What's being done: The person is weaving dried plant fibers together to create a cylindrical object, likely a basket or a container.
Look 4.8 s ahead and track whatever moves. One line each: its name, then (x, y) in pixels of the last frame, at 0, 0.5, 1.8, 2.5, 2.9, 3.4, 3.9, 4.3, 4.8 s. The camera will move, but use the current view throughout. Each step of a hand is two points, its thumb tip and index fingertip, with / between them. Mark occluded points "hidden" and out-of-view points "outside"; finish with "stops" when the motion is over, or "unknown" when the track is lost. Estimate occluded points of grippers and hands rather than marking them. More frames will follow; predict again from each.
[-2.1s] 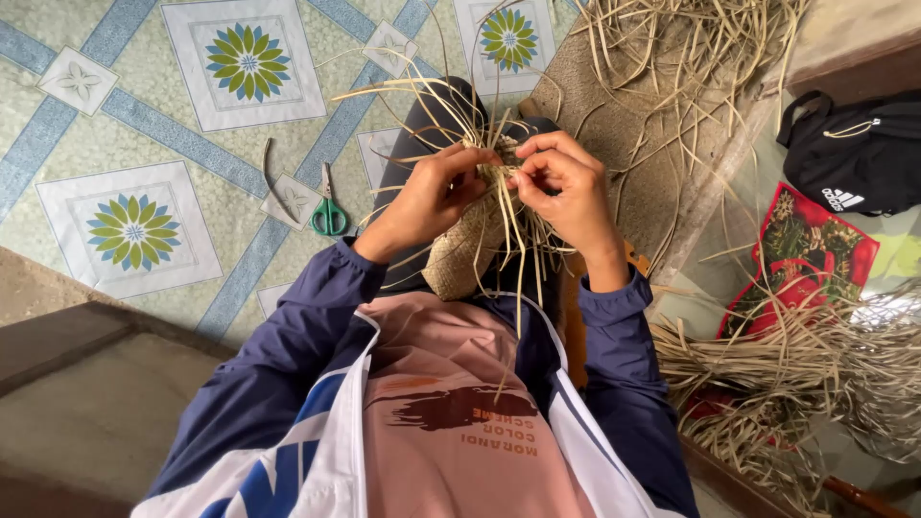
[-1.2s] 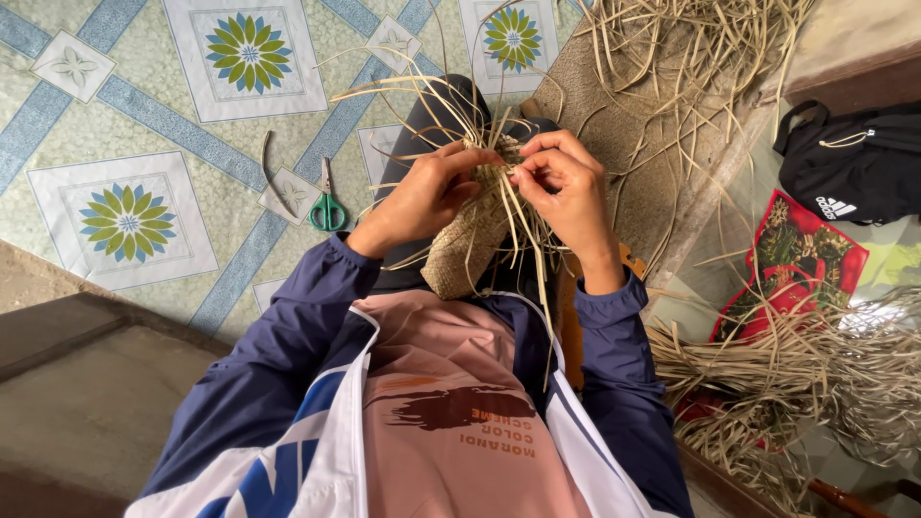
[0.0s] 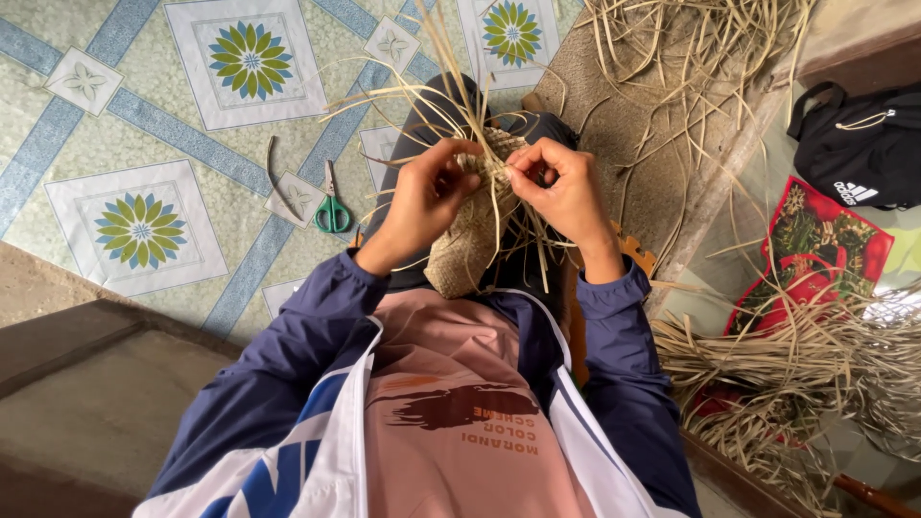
thin metal weaving tool with pink handle: hidden (385, 220) hidden hidden hidden hidden hidden (389, 179) (388, 173)
left hand: (477, 182)/(482, 152) (474, 180)/(481, 180) (486, 176)/(502, 152) (483, 186)/(497, 164) (481, 190)/(500, 165) (472, 189)/(495, 166) (476, 194)/(489, 164) (491, 200)/(485, 167) (491, 193)/(481, 166)

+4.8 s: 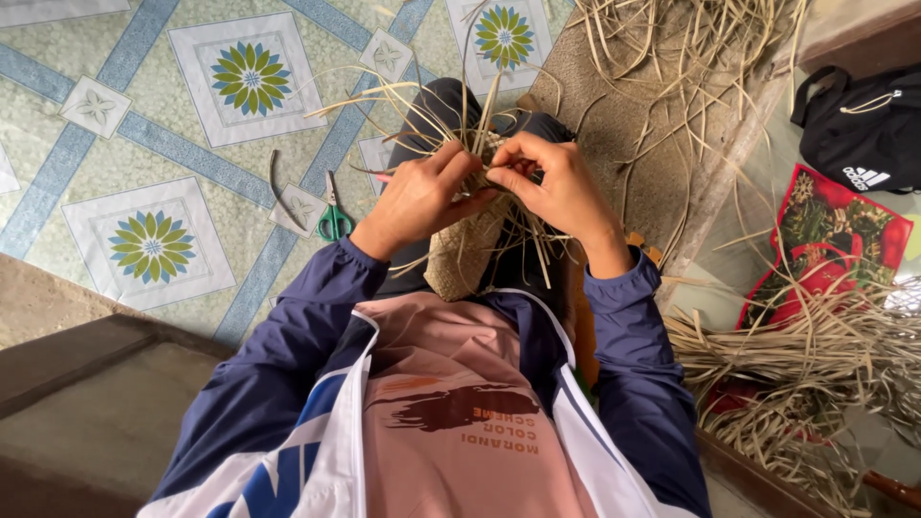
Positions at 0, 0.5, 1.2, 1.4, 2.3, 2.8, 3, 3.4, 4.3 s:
thin metal weaving tool with pink handle: (386, 178) hidden hidden hidden hidden hidden hidden hidden (391, 226)
left hand: (488, 194)/(477, 168) (478, 181)/(485, 180) (477, 186)/(466, 179) (479, 188)/(471, 180) (459, 200)/(452, 204) (447, 208)/(453, 213) (475, 203)/(474, 211) (468, 180)/(469, 186) (471, 189)/(482, 186)

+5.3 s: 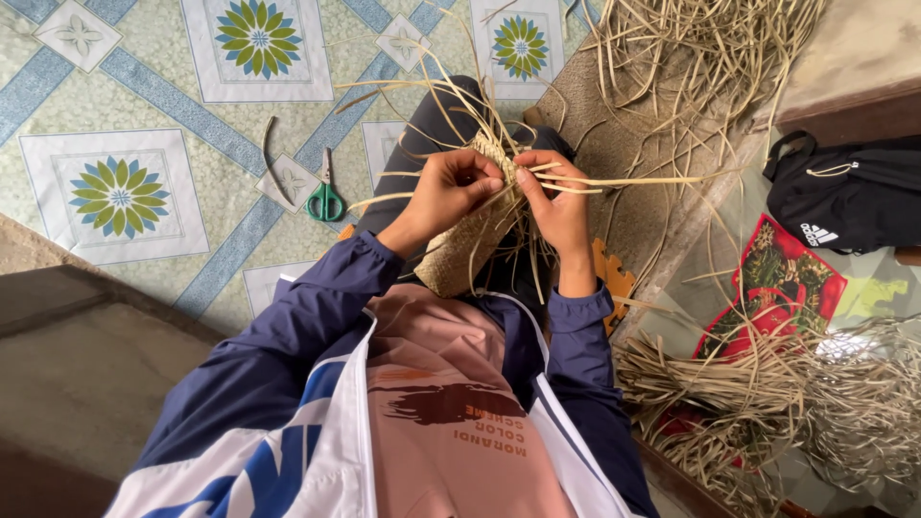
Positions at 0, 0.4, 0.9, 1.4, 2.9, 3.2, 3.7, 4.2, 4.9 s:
woven straw basket: (472, 223) (472, 219) (468, 229) (463, 223) (449, 225) (451, 226) (454, 226) (438, 230) (449, 230)
thin metal weaving tool with pink handle: hidden hidden hidden hidden (389, 198) (388, 197) (389, 194) (462, 140) (470, 154)
left hand: (503, 186)/(500, 177) (463, 202)/(465, 179) (500, 173)/(502, 154) (485, 150)/(492, 145) (455, 176)/(460, 168) (455, 176)/(462, 167) (460, 179)/(462, 162) (462, 148)/(469, 140) (481, 168)/(477, 166)
right hand: (518, 170)/(514, 161) (515, 179)/(520, 158) (518, 189)/(541, 145) (538, 175)/(536, 161) (494, 164)/(493, 161) (494, 168)/(494, 162) (494, 165)/(496, 169) (476, 162)/(478, 162) (504, 182)/(509, 173)

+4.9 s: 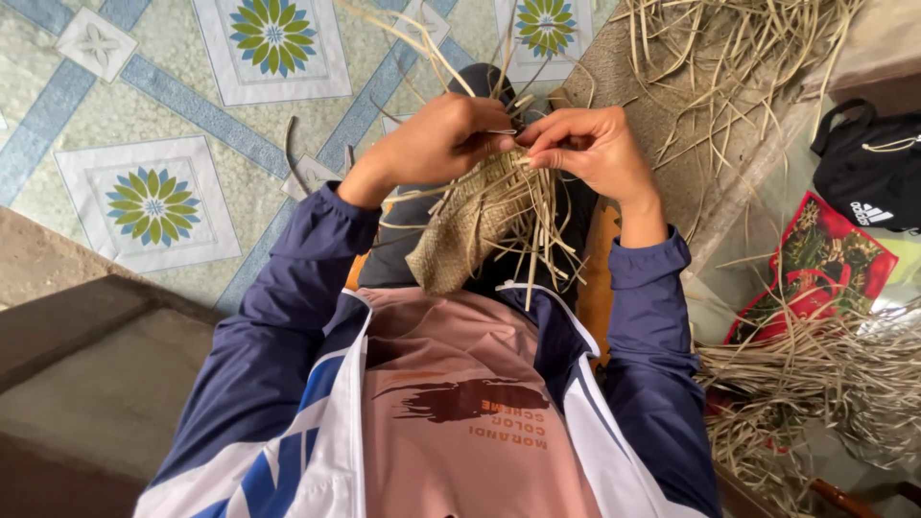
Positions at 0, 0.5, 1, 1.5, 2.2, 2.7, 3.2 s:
woven straw basket: (471, 216) (499, 233) (503, 236) (498, 240) (487, 237) (506, 209) (531, 197)
thin metal weaving tool with pink handle: (492, 132) (507, 145) (511, 151) (515, 158) hidden hidden hidden
left hand: (505, 148)/(500, 145) (524, 157)/(500, 176) (525, 165)/(504, 181) (520, 167)/(502, 179) (510, 176)/(501, 180) (505, 160)/(505, 151) (520, 148)/(508, 153)
right hand: (530, 162)/(536, 151) (532, 168)/(540, 167) (523, 174)/(528, 172) (524, 190)/(529, 188) (487, 222)/(490, 222) unknown

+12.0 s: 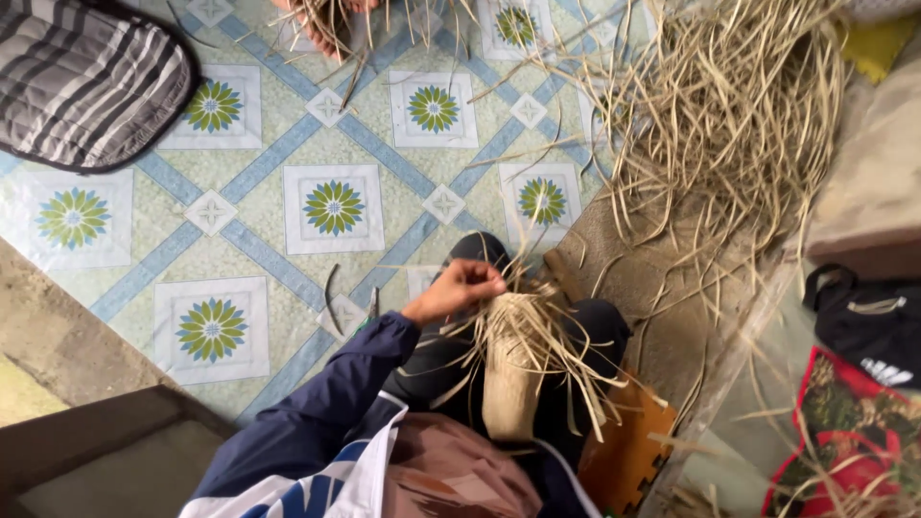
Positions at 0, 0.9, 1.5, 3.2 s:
woven straw basket: (515, 360) (494, 339) (510, 345) (634, 344)
left hand: (500, 286)/(498, 290) (513, 335)/(497, 325) (518, 326)/(510, 321) (485, 354)/(489, 341)
right hand: (626, 484)/(622, 493) (536, 320)/(540, 319) (549, 327)/(546, 324) (722, 317)/(734, 317)

